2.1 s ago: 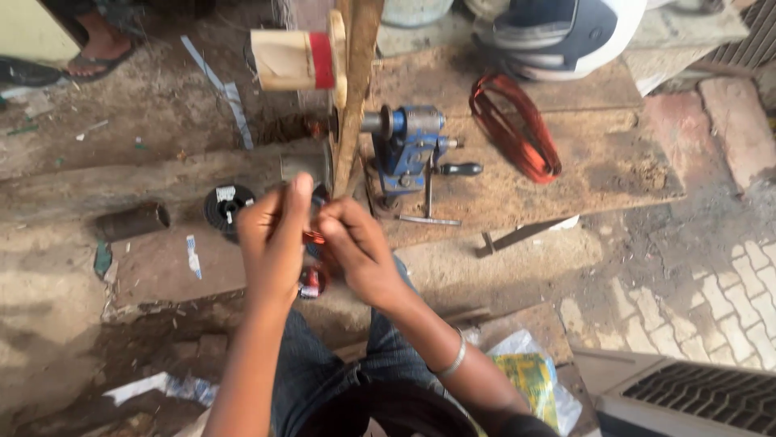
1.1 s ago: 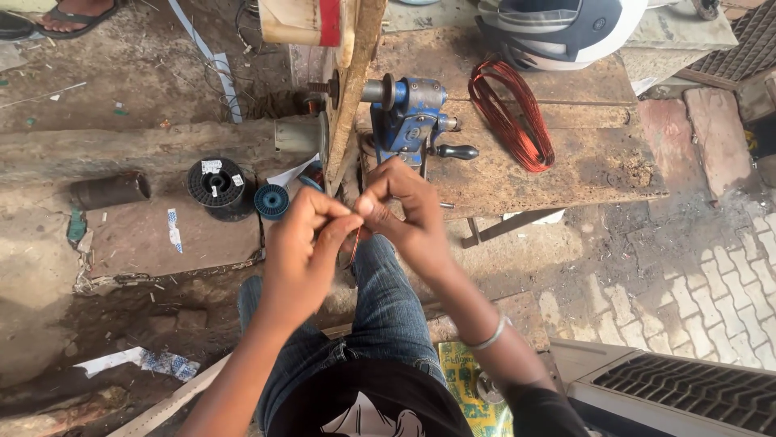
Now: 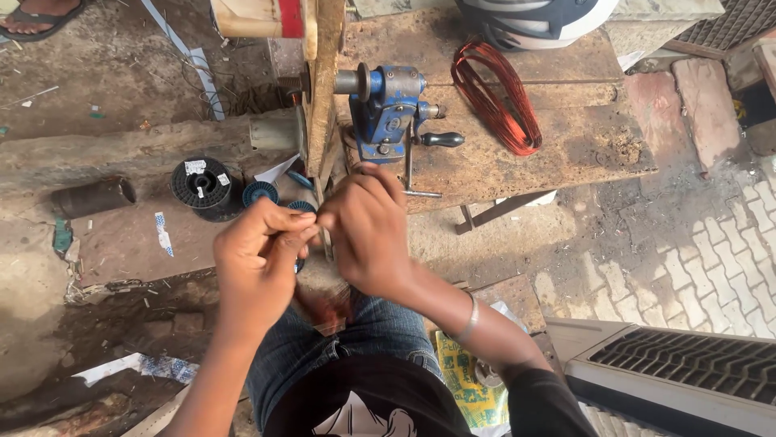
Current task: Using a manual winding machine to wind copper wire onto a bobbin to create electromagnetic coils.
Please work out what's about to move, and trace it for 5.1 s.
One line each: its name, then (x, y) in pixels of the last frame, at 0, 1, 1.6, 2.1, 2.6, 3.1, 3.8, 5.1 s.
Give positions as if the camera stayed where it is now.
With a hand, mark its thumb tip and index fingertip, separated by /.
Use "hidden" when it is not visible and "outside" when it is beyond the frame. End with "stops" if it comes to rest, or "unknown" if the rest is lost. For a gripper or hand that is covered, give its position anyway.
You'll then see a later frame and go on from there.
copper wire coil: (325, 285) (340, 223) (482, 100) stops
winder crank with black handle: (443, 140) (443, 140) (443, 140) (431, 147) (436, 166) (460, 70) (437, 93) (439, 56)
wooden winding frame with bobbins: (323, 73) (323, 73) (329, 74) (328, 110) (319, 89) (321, 90) (331, 100) (323, 94)
left hand: (306, 225)/(308, 227) (153, 168)/(221, 162) (284, 72)/(229, 27) (306, 258)/(324, 276) (312, 264)/(327, 281) stops
right hand: (316, 216)/(329, 213) (465, 240)/(454, 239) (456, 160)/(469, 147) (412, 165)/(424, 161) (421, 166)/(448, 179) (490, 35)/(483, 60) (425, 95)/(427, 89) (453, 73)/(428, 20)

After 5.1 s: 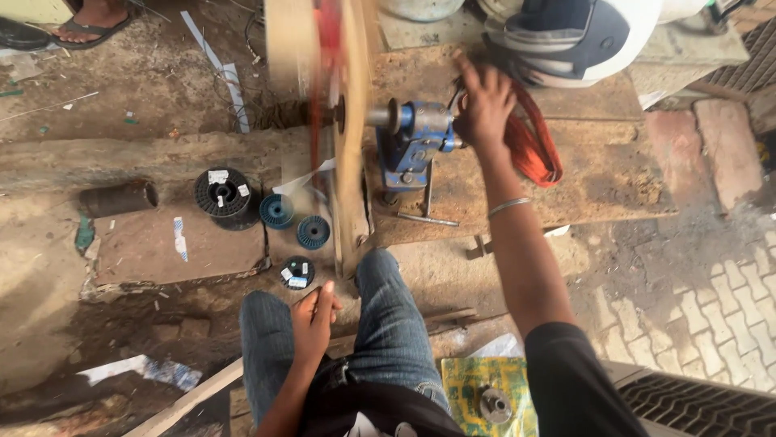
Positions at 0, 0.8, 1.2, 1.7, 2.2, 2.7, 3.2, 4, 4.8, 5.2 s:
copper wire coil: (320, 97) (325, 115) (343, 97) (332, 107) (329, 107) (325, 111) (319, 113) (321, 121) stops
winder crank with black handle: (475, 97) (516, 188) (501, 84) (461, 171) (519, 161) (474, 97) (475, 205) (476, 101) (519, 178) (499, 82)
right hand: (479, 104)/(459, 53) (492, 173)/(501, 178) (490, 85)/(489, 53) (433, 174)/(445, 167) (498, 141)/(498, 147) (473, 99)/(464, 46) (445, 210)/(460, 202) (464, 111)/(467, 68) (488, 158)/(502, 155) (479, 76)/(510, 20)

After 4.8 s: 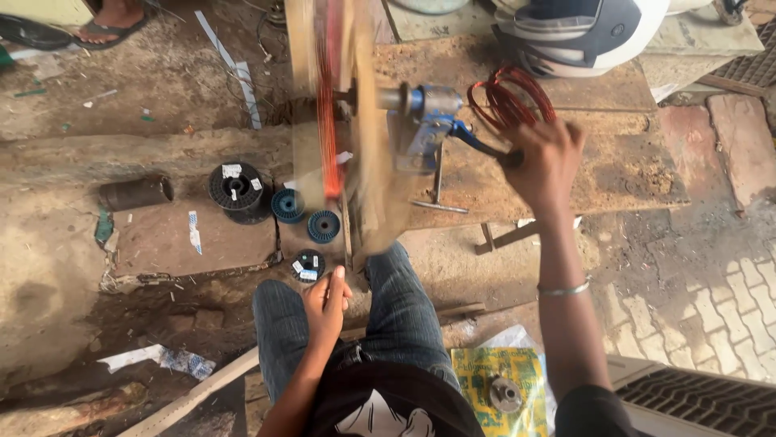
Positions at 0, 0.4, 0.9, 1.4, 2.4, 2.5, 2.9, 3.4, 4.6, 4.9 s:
copper wire coil: (327, 103) (326, 105) (338, 77) (334, 114) (334, 97) (329, 92) (329, 86) (328, 101) (325, 106) (338, 89)
winder crank with black handle: (524, 158) (504, 61) (463, 163) (524, 132) (475, 187) (488, 190) (521, 98) (476, 110) (483, 80) (468, 152)
right hand: (493, 139)/(506, 136) (483, 59)/(514, 1) (439, 164)/(453, 157) (508, 113)/(509, 119) (440, 196)/(458, 177) (459, 194)/(473, 186) (502, 77)/(504, 83) (437, 130)/(454, 87) (482, 89)/(469, 50) (442, 165)/(453, 150)

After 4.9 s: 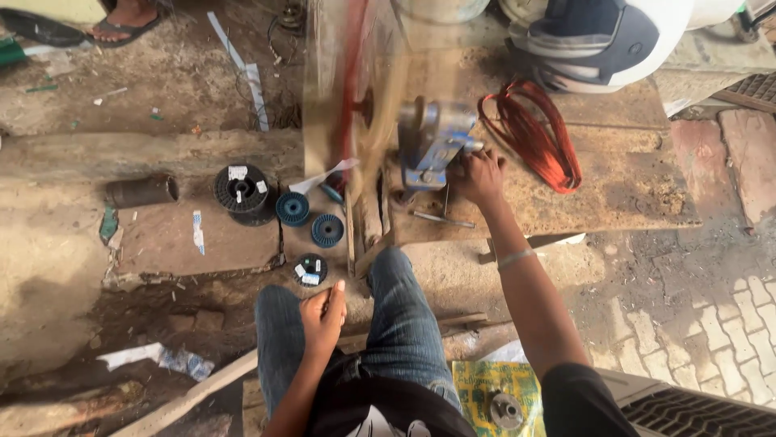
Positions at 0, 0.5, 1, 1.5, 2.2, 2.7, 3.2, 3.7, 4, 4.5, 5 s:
copper wire coil: (347, 97) (353, 132) (339, 113) (333, 113) (340, 130) (356, 143) (347, 105) stops
winder crank with black handle: (475, 164) (529, 168) (494, 92) (486, 205) (510, 88) (478, 152) (484, 177) stops
wooden winding frame with bobbins: (378, 112) (373, 119) (376, 116) (371, 116) (378, 126) (384, 126) (394, 89) stops
left hand: (339, 286)/(342, 312) (345, 286)/(346, 315) (346, 283)/(347, 312) (343, 290)/(346, 315) (342, 268)/(351, 301) (346, 237)/(345, 272) (324, 184)/(324, 156) (381, 118)/(380, 106) (337, 82)/(340, 77) (311, 80)/(315, 80) (321, 76)/(332, 61)
right hand: (448, 175)/(460, 161) (513, 145)/(513, 154) (479, 102)/(482, 50) (453, 212)/(476, 209) (472, 98)/(494, 48) (455, 171)/(466, 159) (466, 145)/(473, 113) (445, 4)/outside (364, 79)/(344, 29) (358, 97)/(353, 91) (345, 53)/(355, 44)

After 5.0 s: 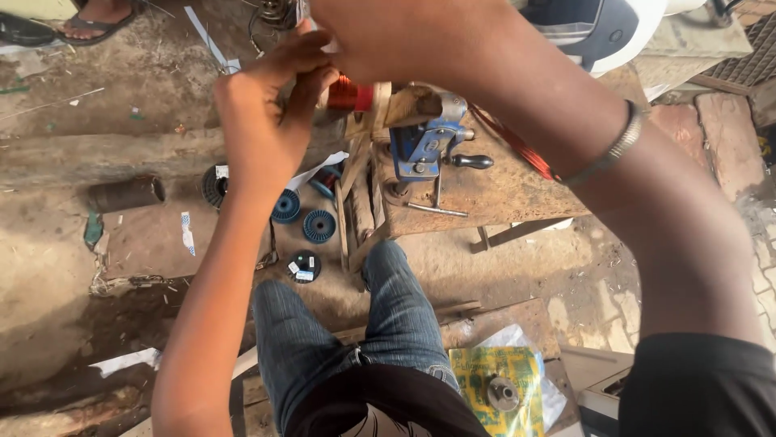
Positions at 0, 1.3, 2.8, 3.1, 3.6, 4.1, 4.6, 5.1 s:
copper wire coil: (343, 93) hidden (319, 106) (315, 91) (300, 120) (324, 235) (361, 262) (371, 276)
left hand: (325, 67)/(335, 52) (400, 56)/(384, 71) (342, 9)/(339, 39) outside/(319, 36) (335, 4)/(305, 47) (299, 171)/(307, 201) (357, 249)/(356, 246) (354, 228)/(347, 231)
right hand: (345, 45)/(355, 35) (508, 254)/(480, 263) (336, 169)/(318, 174) (330, 154)/(305, 150) (299, 154)/(295, 144) (330, 228)/(322, 234) (376, 237)/(363, 237) (365, 215)/(368, 219)

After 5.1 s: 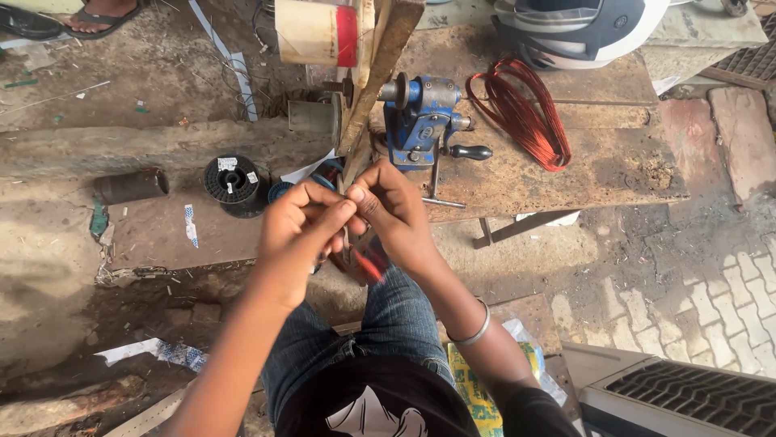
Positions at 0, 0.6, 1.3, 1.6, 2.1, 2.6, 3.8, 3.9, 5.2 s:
copper wire coil bundle: (526, 114) (526, 114) (526, 114) (526, 114) (527, 95) (525, 113) (333, 220) (333, 222) (141, 309)
copper wire coil: (518, 117) (518, 117) (518, 117) (518, 117) (515, 97) (525, 113) (326, 220) (325, 224) (141, 297)
copper wire coil: (360, 252) (351, 268) (347, 237) (355, 263) (308, 231) (280, 251) (312, 222) (312, 229) (139, 277)
left hand: (343, 204)/(337, 207) (332, 209)/(348, 196) (330, 211)/(331, 218) (347, 213)/(344, 195) (301, 233)/(298, 206) (274, 248)/(266, 218) (317, 237)/(255, 183) (310, 234)/(254, 188) (56, 296)/(46, 249)
right hand: (355, 191)/(358, 195) (356, 199)/(353, 188) (356, 207)/(361, 234) (371, 209)/(368, 234) (501, 130)/(539, 95) (536, 129)/(542, 131) (356, 281)/(369, 272) (359, 285)/(363, 266) (415, 206)/(423, 173)

